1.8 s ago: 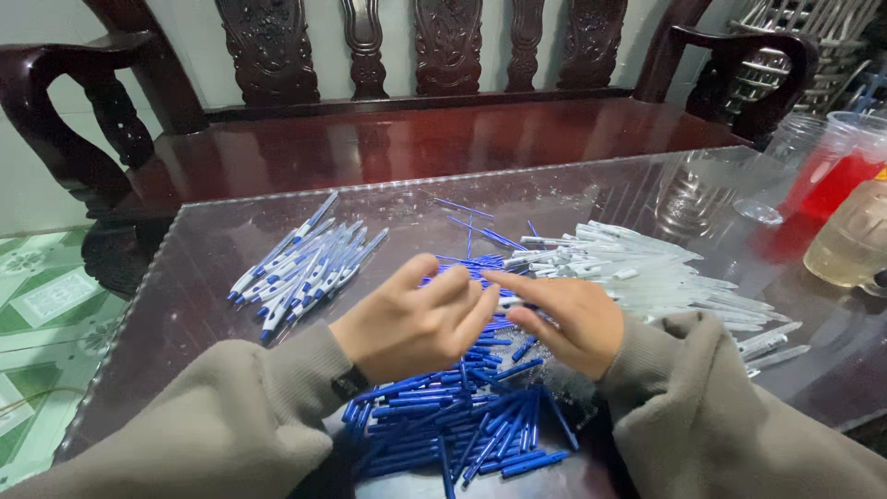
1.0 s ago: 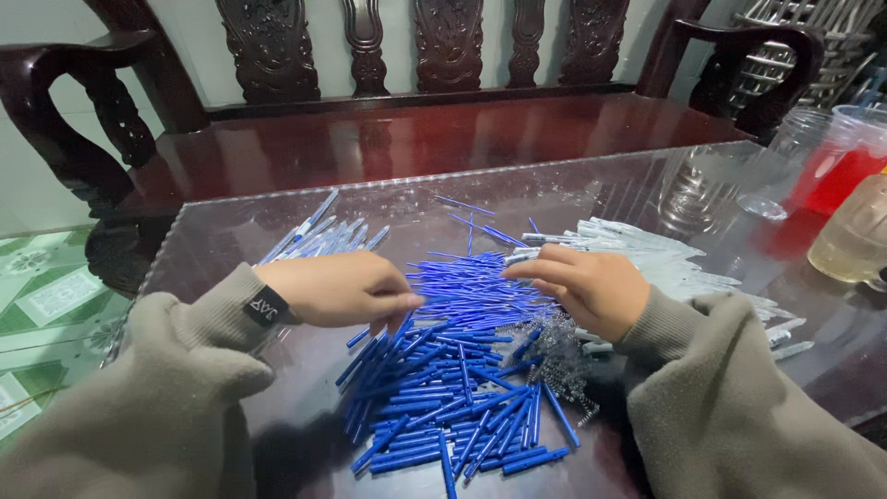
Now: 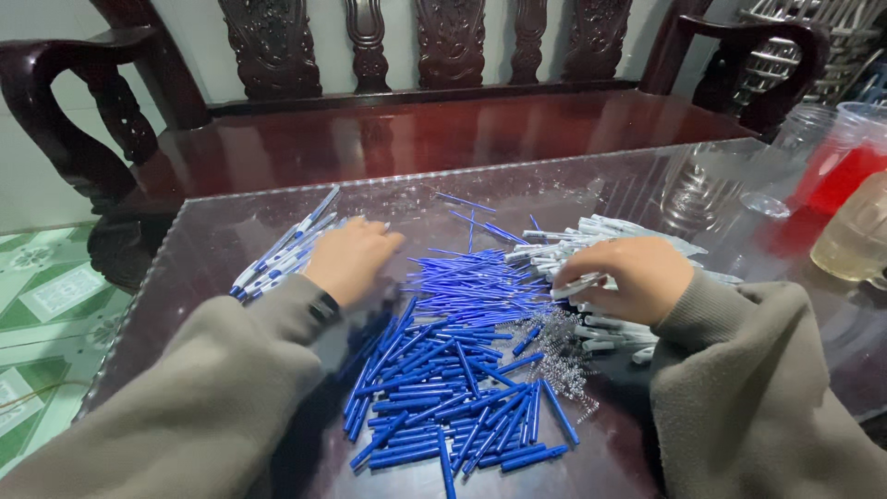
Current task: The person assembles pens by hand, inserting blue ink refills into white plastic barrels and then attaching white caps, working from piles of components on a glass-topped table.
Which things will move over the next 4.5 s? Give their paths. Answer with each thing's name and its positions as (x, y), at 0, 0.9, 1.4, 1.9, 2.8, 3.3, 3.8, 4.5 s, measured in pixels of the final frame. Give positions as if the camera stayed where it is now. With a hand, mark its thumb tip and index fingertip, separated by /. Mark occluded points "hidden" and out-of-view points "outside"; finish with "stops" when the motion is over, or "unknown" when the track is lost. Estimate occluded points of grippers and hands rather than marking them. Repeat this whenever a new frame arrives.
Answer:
white pen barrel: (582, 284) (600, 248) hidden hidden hidden hidden hidden hidden
white pen barrel: hidden hidden (412, 211) (498, 298) (496, 293) (529, 255) (529, 255) hidden
left hand: (385, 281)/(392, 254) (343, 263)/(319, 254) (397, 241)/(376, 220) (460, 297)/(450, 306) (479, 288)/(461, 323) (408, 278)/(394, 316) (404, 330)/(389, 337) (437, 263)/(427, 243)
right hand: (571, 296)/(563, 285) (598, 258)/(577, 237) (590, 232)/(587, 185) (518, 296)/(504, 294) (507, 299)/(501, 290) (559, 270)/(519, 255) (561, 269)/(519, 257) (573, 300)/(554, 303)

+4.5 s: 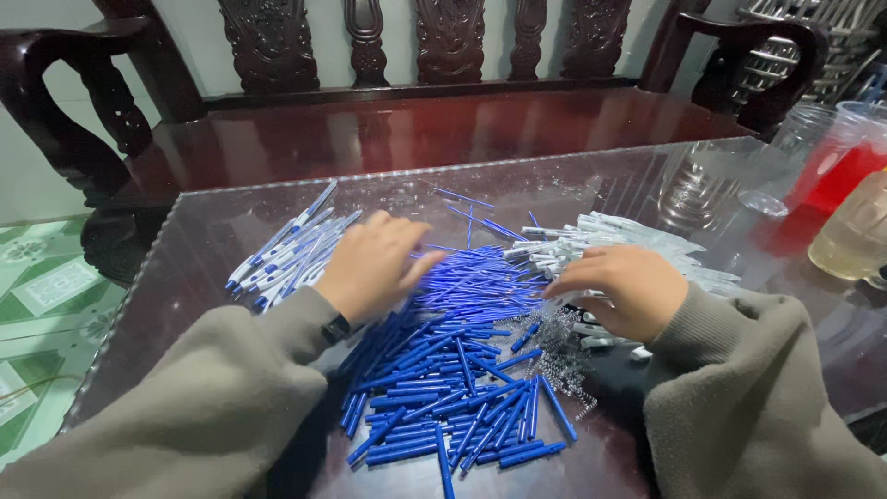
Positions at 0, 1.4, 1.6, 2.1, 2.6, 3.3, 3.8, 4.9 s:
white pen barrel: hidden hidden hidden (493, 295) (525, 251) (570, 288) (618, 251) hidden
left hand: (438, 258)/(428, 238) (443, 254)/(450, 252) (469, 296)/(482, 283) (446, 296)/(440, 301) (414, 313)/(380, 341) (417, 259)/(401, 264) (330, 245)/(318, 247) (342, 229)/(337, 233)
right hand: (573, 296)/(554, 298) (532, 280)/(537, 207) (498, 305)/(469, 259) (498, 304)/(484, 281) (531, 277)/(499, 263) (560, 295)/(549, 282) (591, 279)/(569, 290) (617, 211)/(614, 190)

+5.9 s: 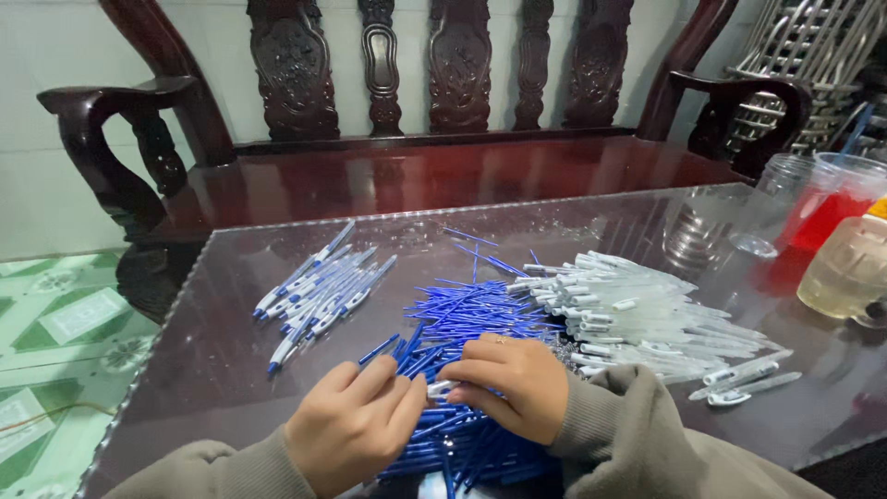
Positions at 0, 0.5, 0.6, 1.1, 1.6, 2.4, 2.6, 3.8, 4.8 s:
white pen barrel: (443, 390) hidden hidden hidden hidden (615, 274) (625, 271) hidden hidden
left hand: (423, 387)/(404, 399) (420, 351)/(388, 364) (444, 377)/(420, 346) (429, 345)/(411, 382) (457, 353)/(447, 331) (354, 305)/(345, 287) (336, 329)/(329, 316) (339, 320)/(323, 316) (421, 383)/(436, 355)
right hand: (450, 394)/(442, 381) (500, 337)/(473, 328) (495, 346)/(465, 337) (498, 342)/(471, 334) (507, 332)/(483, 331) (582, 299)/(570, 313) (603, 286)/(570, 279) (582, 277)/(568, 258) (480, 369)/(468, 363)

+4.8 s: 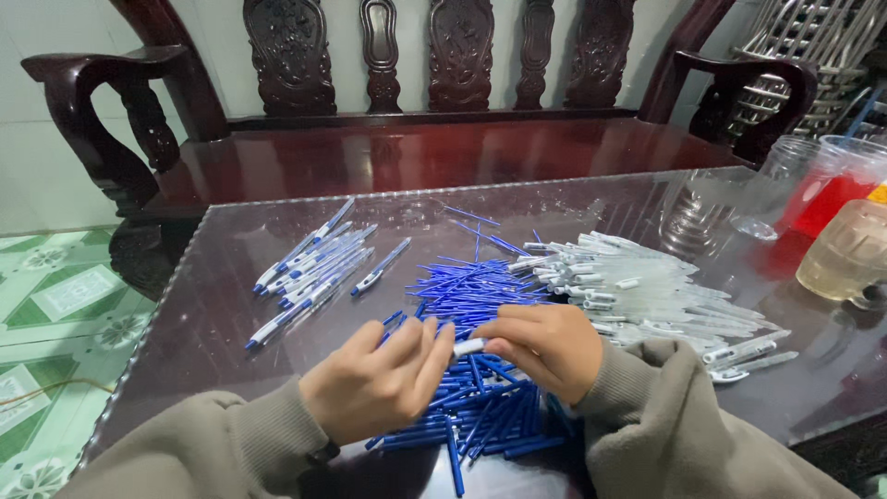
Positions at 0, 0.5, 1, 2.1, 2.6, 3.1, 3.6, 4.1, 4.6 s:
white pen barrel: (470, 347) (480, 328) hidden hidden (622, 259) (596, 254) hidden hidden hidden
white pen barrel: hidden hidden hidden hidden hidden hidden (470, 299) (438, 322) hidden
left hand: (433, 358)/(447, 330) (443, 337)/(416, 350) (454, 345)/(437, 348) (439, 296)/(429, 300) (366, 272)/(362, 272) (358, 279)/(355, 284) (442, 322)/(434, 304) (455, 358)/(430, 351) (424, 320)/(410, 356)
right hand: (491, 345)/(477, 339) (491, 345)/(466, 313) (493, 341)/(456, 337) (557, 300)/(546, 302) (572, 285)/(563, 286) (602, 261)/(579, 252) (514, 324)/(514, 263) (465, 358)/(440, 320) (510, 303)/(487, 296)

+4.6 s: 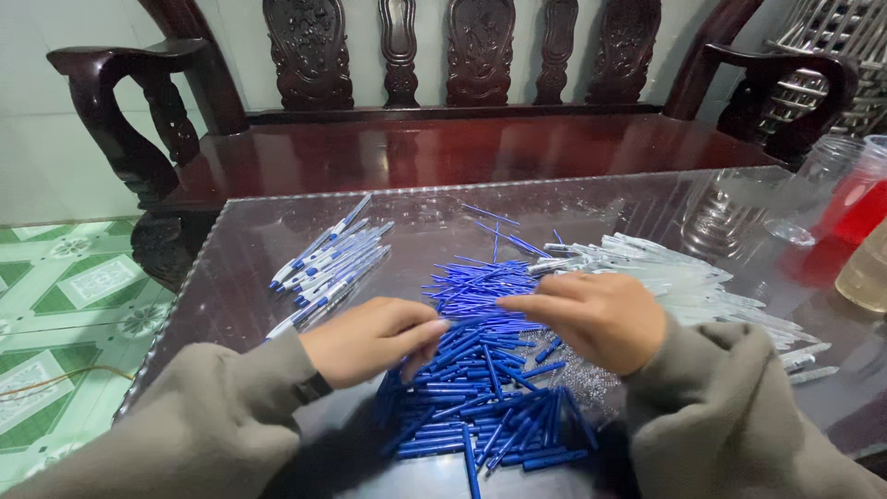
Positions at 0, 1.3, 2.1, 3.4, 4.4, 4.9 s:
left hand: (443, 324)/(428, 361) (360, 270)/(350, 261) (362, 271)/(365, 275) (520, 358)/(496, 333) (450, 364)/(423, 392) (489, 359)/(454, 321)
right hand: (533, 309)/(509, 301) (598, 285)/(581, 291) (625, 283)/(619, 256) (516, 356)/(481, 329) (535, 363)/(475, 348) (541, 333)/(497, 317)

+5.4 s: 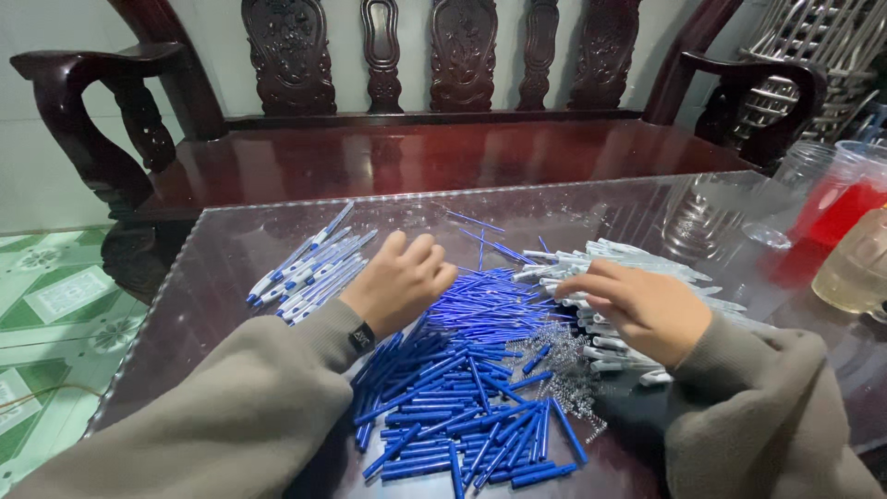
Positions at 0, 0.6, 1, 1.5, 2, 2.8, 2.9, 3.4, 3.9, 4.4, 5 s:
white pen barrel: (571, 294) (599, 254) (621, 254) hidden hidden hidden hidden hidden hidden hidden hidden
white pen barrel: hidden hidden hidden (372, 282) (452, 363) (463, 357) (463, 361) (511, 328) (548, 301) (572, 282) (625, 261)
left hand: (432, 275)/(432, 273) (350, 300)/(344, 280) (333, 303)/(328, 313) (319, 290)/(334, 299) (436, 378)/(440, 351) (451, 364)/(413, 357) (465, 373)/(412, 379) (413, 345)/(373, 363) (429, 303)/(418, 302) (357, 276)/(347, 278) (323, 283)/(319, 283)
right hand: (590, 298)/(561, 292) (604, 276)/(593, 267) (617, 266)/(603, 259) (635, 274)/(614, 257) (461, 372)/(431, 322) (473, 368)/(468, 347) (472, 364)/(464, 356) (529, 300)/(495, 288) (534, 309)/(517, 302) (585, 288)/(576, 296) (613, 274)/(598, 264)

